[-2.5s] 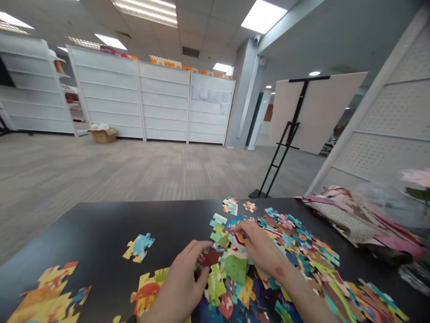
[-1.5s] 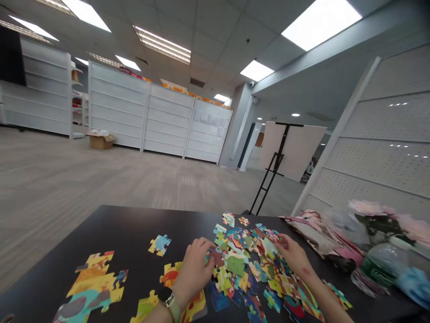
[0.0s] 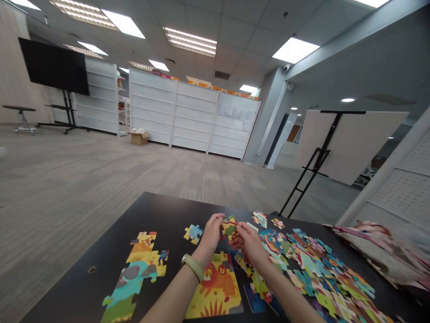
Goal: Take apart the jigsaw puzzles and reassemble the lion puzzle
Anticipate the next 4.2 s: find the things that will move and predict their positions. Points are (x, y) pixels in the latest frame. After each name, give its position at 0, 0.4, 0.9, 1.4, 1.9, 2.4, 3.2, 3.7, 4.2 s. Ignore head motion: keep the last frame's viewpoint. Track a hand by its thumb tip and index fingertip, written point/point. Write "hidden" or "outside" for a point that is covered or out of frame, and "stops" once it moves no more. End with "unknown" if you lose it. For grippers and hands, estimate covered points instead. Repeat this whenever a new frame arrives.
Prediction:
green and yellow puzzle piece with red edge: (229, 228) (227, 225) (223, 239) (220, 241) (219, 242) (220, 249) stops
left hand: (223, 216)/(226, 217) (224, 223)/(223, 217) (219, 233)/(223, 232) (218, 239)/(221, 233) (217, 244)/(217, 236) (220, 230)/(219, 236) unknown
right hand: (235, 223)/(234, 229) (235, 224)/(233, 215) (229, 234)/(224, 230) (226, 238)/(222, 232) (228, 239)/(225, 236) (243, 260)/(242, 250) (237, 264)/(239, 246) (237, 259)/(240, 245) (262, 230)/(262, 224)

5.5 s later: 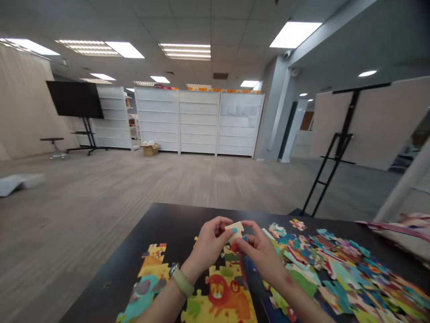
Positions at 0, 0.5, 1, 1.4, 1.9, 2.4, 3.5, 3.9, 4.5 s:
cream, teal and red puzzle piece: (234, 233) (184, 234) (181, 243) (185, 244) (187, 244) (187, 245) (186, 238) (185, 243) (185, 235)
blue and yellow puzzle piece: hidden (203, 240) (206, 240) (205, 241) (200, 243) (201, 244) (198, 250) (202, 245) (205, 245)
left hand: (233, 229)/(232, 226) (184, 229)/(182, 228) (180, 233)/(181, 236) (185, 253)/(189, 231) (189, 258)/(192, 237) (189, 257)/(194, 237) (180, 243)/(188, 232) (181, 253)/(187, 235) (181, 247)/(189, 225)
right hand: (236, 238)/(238, 227) (207, 247)/(205, 238) (211, 247)/(209, 240) (212, 248)/(208, 237) (209, 253)/(201, 249) (211, 254)/(206, 237) (206, 259)/(202, 256) (211, 254)/(207, 249) (212, 254)/(207, 243)

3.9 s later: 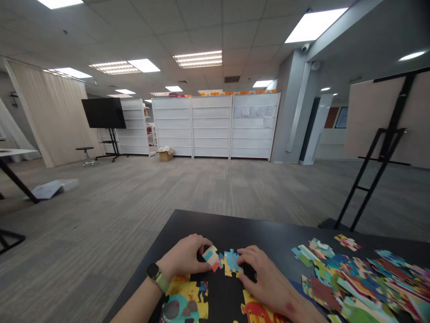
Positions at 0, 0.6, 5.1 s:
cream, teal and red puzzle piece: (212, 257) (211, 248) hidden
left hand: (209, 270)/(214, 249) (208, 262)/(215, 237) unknown
right hand: (245, 275)/(239, 268) (246, 274)/(238, 261) outside

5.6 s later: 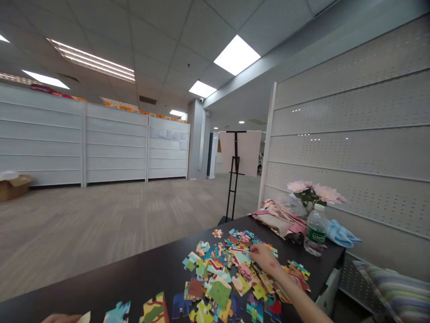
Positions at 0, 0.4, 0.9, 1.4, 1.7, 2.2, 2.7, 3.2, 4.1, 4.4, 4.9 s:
blue and yellow puzzle piece: (118, 313) (118, 313) (118, 313) (118, 313) (118, 313) (118, 313) (125, 306) (120, 311) (123, 309) (120, 310) (114, 313)
light blue puzzle piece with yellow edge: hidden (247, 241) (167, 266) (97, 321) outside outside outside outside (100, 320) outside outside
right hand: (253, 253)/(251, 255) (250, 238)/(246, 235) (172, 264)/(170, 255) (108, 304)/(98, 309) (93, 319)/outside (95, 313)/(90, 314) (133, 306)/(123, 298) outside/(103, 307) (132, 314)/(119, 316) (132, 313)/(118, 317) outside/(100, 322)

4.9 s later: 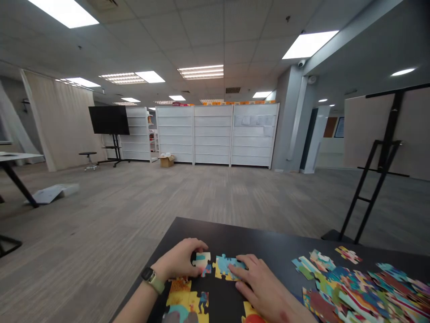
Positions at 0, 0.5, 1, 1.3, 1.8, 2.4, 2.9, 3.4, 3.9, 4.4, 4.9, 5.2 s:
cream, teal and red puzzle piece: (202, 263) (203, 261) (203, 262) (208, 266) (204, 262) (204, 258) (205, 256) stops
blue and yellow puzzle piece: (235, 269) (240, 273) (239, 272) (239, 272) (237, 272) (239, 277) (242, 278) (243, 281) (246, 280) (247, 281) (249, 288) (250, 291)
light blue puzzle piece with yellow edge: (221, 266) (223, 270) (223, 271) (224, 271) (223, 271) (224, 276) (225, 277) (227, 281) (230, 278) (232, 283) (232, 286) (232, 290)
left hand: (198, 272)/(208, 251) (198, 271)/(208, 252) (198, 271)/(208, 254) (209, 288)/(223, 270) (200, 281)/(215, 251) (201, 266)/(208, 251) (203, 261)/(210, 253) (235, 301)/(241, 276) (236, 292)/(246, 282) (236, 297)/(247, 282) (237, 304)/(247, 282) (237, 306)/(248, 290)
right hand: (239, 283)/(228, 270) (242, 288)/(238, 274) (238, 286)/(234, 279) (242, 286)/(235, 278) (241, 287)/(236, 281) (243, 283)/(236, 274) (274, 263)/(256, 243) (271, 269)/(253, 256) (270, 270)/(254, 257) (266, 278)/(254, 266) (269, 305)/(255, 292) (278, 303)/(257, 295)

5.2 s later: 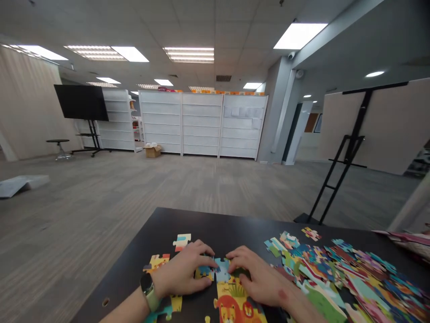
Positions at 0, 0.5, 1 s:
right hand: (247, 279)/(229, 274) (240, 275)/(229, 271) (241, 262)/(233, 267)

